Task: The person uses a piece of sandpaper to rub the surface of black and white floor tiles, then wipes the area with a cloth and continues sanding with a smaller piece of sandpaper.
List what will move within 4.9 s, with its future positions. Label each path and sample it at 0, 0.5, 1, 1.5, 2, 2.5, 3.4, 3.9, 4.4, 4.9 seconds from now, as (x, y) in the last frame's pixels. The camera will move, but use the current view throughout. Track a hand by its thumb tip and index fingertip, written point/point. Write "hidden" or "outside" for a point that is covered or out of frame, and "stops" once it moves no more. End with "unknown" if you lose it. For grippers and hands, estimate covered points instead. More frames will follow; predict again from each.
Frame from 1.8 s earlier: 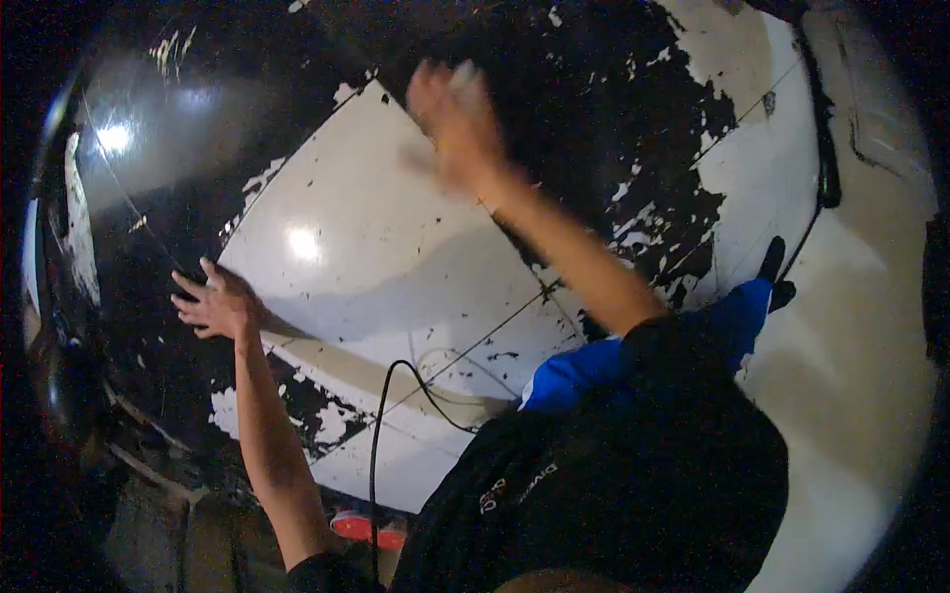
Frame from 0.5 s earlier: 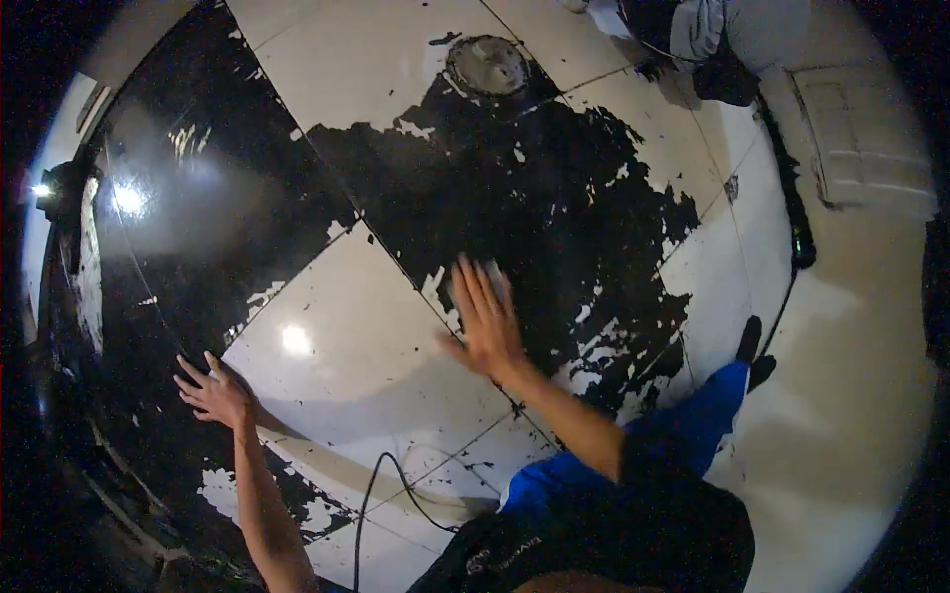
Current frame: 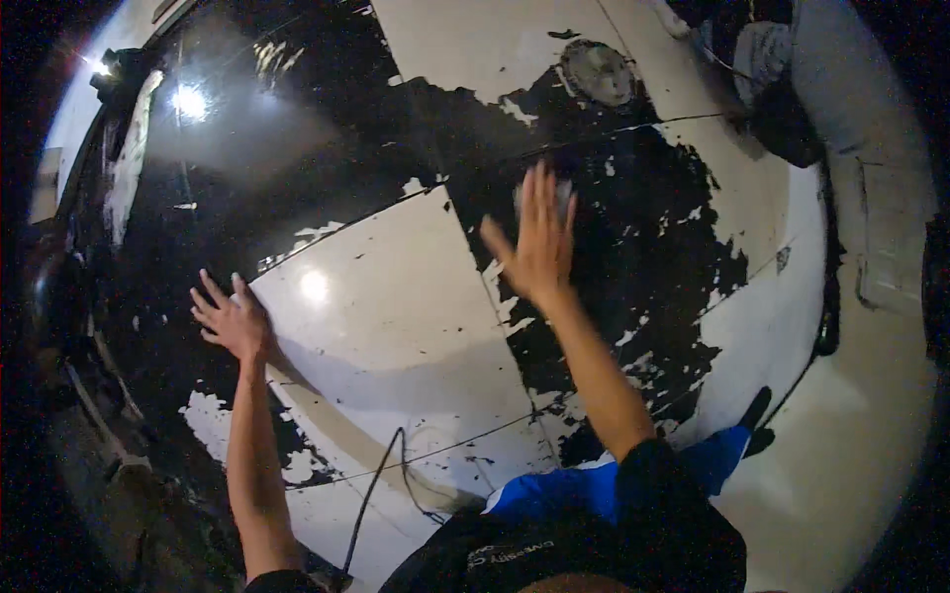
folded red and grey sandpaper: (543, 200) (586, 150) (602, 162) (611, 214) (616, 265) (619, 312) (612, 169) (723, 288) (630, 322) (474, 188)
right hand: (489, 226)/(539, 174) (518, 162)/(564, 133) (544, 168)/(577, 148) (529, 198)/(561, 176) (486, 288)/(511, 236) (573, 335)/(601, 301) (529, 181)/(550, 158) (715, 274)/(736, 282) (600, 326)/(630, 309) (413, 211)/(448, 161)

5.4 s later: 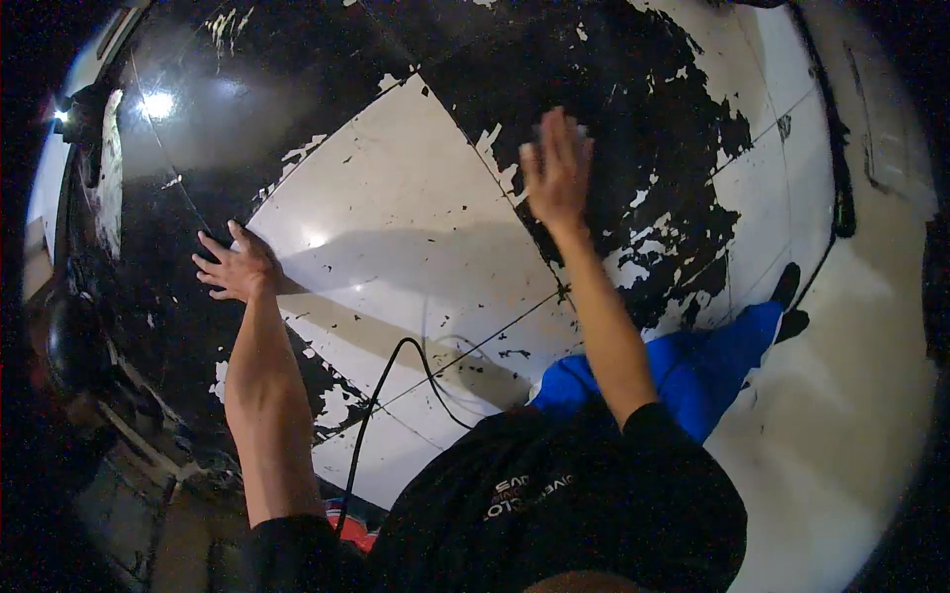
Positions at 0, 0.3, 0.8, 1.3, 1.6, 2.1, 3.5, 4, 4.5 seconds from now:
folded red and grey sandpaper: (564, 144) (589, 141) (533, 123) (491, 136) (468, 143) (466, 141) (470, 114) (292, 52) (212, 92)
left hand: (232, 221)/(199, 234) (232, 223)/(199, 236) (236, 220)/(202, 234) (239, 220)/(203, 233) (239, 222)/(203, 233) (239, 222)/(201, 234) (254, 229)/(216, 239) (258, 237)/(219, 247) (263, 238)/(223, 247)
right hand: (528, 147)/(546, 116) (622, 129)/(599, 108) (568, 104)/(549, 86) unknown

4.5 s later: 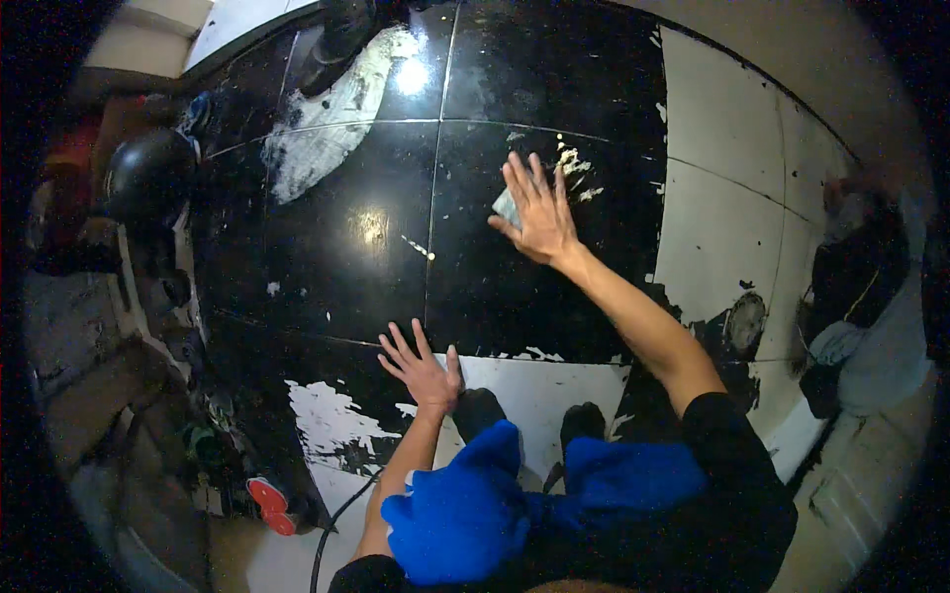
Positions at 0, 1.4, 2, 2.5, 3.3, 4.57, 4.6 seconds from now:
folded red and grey sandpaper: (512, 205) (708, 379) (701, 411) (694, 412) (681, 413) (680, 382) (679, 382)
left hand: (450, 346)/(412, 321) outside (469, 318)/(468, 286) (474, 245)/(468, 214) (473, 264)/(464, 226) stops
right hand: (491, 219)/(510, 164) (696, 365)/(722, 373) (693, 398)/(718, 396) (626, 394)/(661, 376) (672, 402)/(701, 403) (668, 369)/(701, 369) (668, 369)/(701, 369)

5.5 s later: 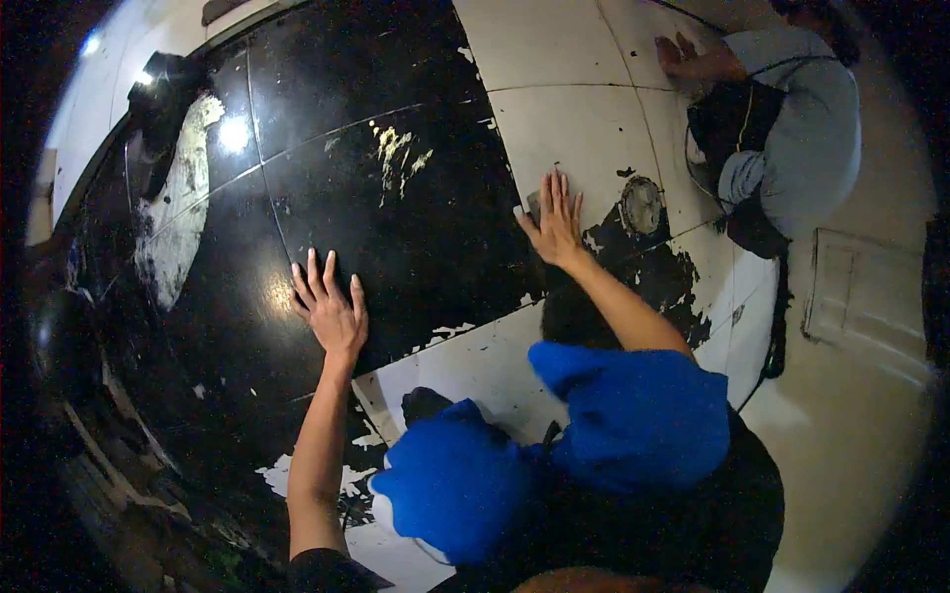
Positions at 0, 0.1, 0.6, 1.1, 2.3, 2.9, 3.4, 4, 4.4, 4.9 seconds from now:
folded red and grey sandpaper: (542, 205) (549, 176) (557, 66) (583, 89) (560, 7) (548, 15) (543, 32) (586, 190) (602, 304) (613, 345)
left hand: (351, 277)/(328, 252) (351, 281)/(327, 256) (328, 315)/(315, 309) (415, 121)/(370, 108) (454, 66)/(435, 52) (455, 73)/(436, 54) (354, 193)/(321, 190) (357, 177)/(323, 173) (336, 214)/(332, 190) (507, 315)/(496, 281)
right hand: (518, 215)/(548, 174) (525, 187)/(556, 148) (537, 68)/(563, 40) (569, 94)/(583, 61) (544, 12)/outside (530, 16)/outside (524, 36)/(545, 12) (616, 148)/(615, 126) (588, 326)/(602, 289) (595, 363)/(617, 327)

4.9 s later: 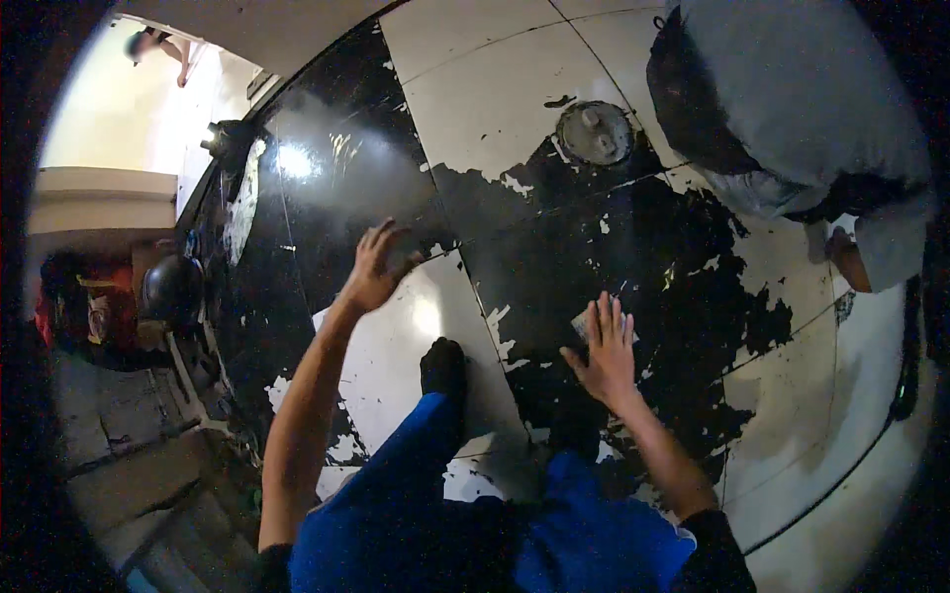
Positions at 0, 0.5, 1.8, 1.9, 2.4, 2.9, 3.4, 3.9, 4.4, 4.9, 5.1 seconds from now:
folded red and grey sandpaper: (595, 326) (551, 282) (496, 254) (497, 295) (493, 239) (676, 225) (614, 317) (645, 246) (709, 296) (469, 316) (539, 326)
left hand: (412, 261)/(403, 229) (338, 381)/(329, 356) (401, 350)/(402, 356) (401, 351)/(402, 356) (407, 342)/(407, 346) (396, 345)/(401, 348) (397, 345)/(402, 350) (403, 340)/(406, 345) (400, 343)/(403, 350) stops
right hand: (567, 347)/(601, 301) (517, 308)/(544, 256) (461, 286)/(484, 228) (471, 336)/(487, 274) (455, 272)/(476, 214) (639, 235)/(679, 200) (582, 351)/(600, 301) (613, 261)/(650, 222) (685, 289)/(721, 275) (450, 350)/(454, 300) (514, 359)/(527, 310)

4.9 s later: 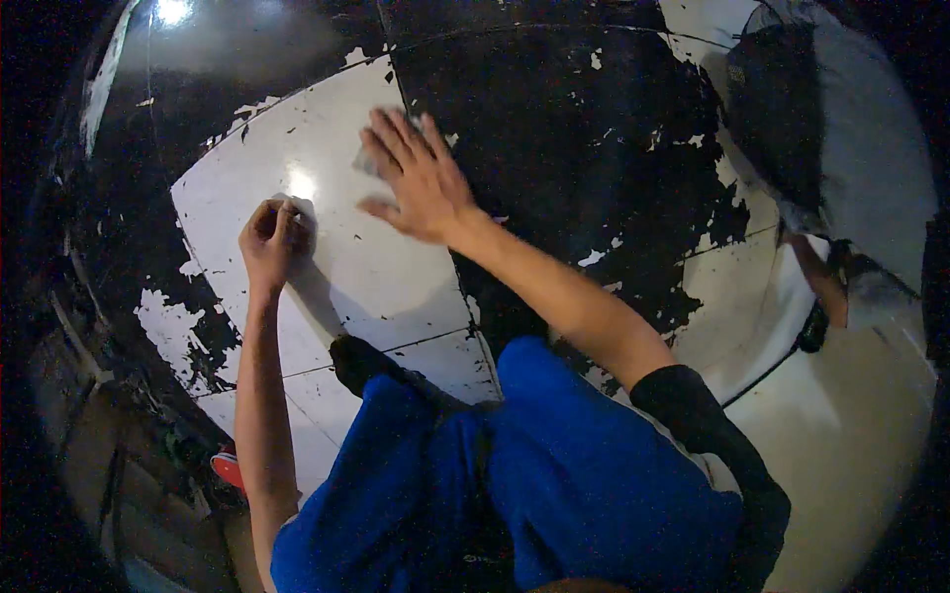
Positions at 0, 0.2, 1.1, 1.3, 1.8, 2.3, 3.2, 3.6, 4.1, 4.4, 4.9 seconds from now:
folded red and grey sandpaper: (389, 156) (489, 170) (712, 126) (669, 110) (625, 81) (592, 135) (630, 149) (578, 208) (543, 69) (557, 185) (547, 49)
left hand: (287, 202)/(293, 212) (283, 205)/(289, 215) (284, 205)/(291, 211) (284, 204)/(291, 211) (287, 207)/(294, 213) (295, 216)/(298, 229) (287, 207)/(295, 217) (290, 219)/(299, 226) (285, 224)/(293, 235) stops
right hand: (361, 206)/(369, 133) (451, 214)/(472, 148) (727, 123)/(735, 114) (657, 106)/(671, 87) (578, 90)/(610, 62) (576, 156)/(590, 116) (603, 151)/(635, 124) (554, 227)/(573, 181) (506, 80)/(545, 42) (525, 214)/(553, 162) (497, 68)/(543, 24)

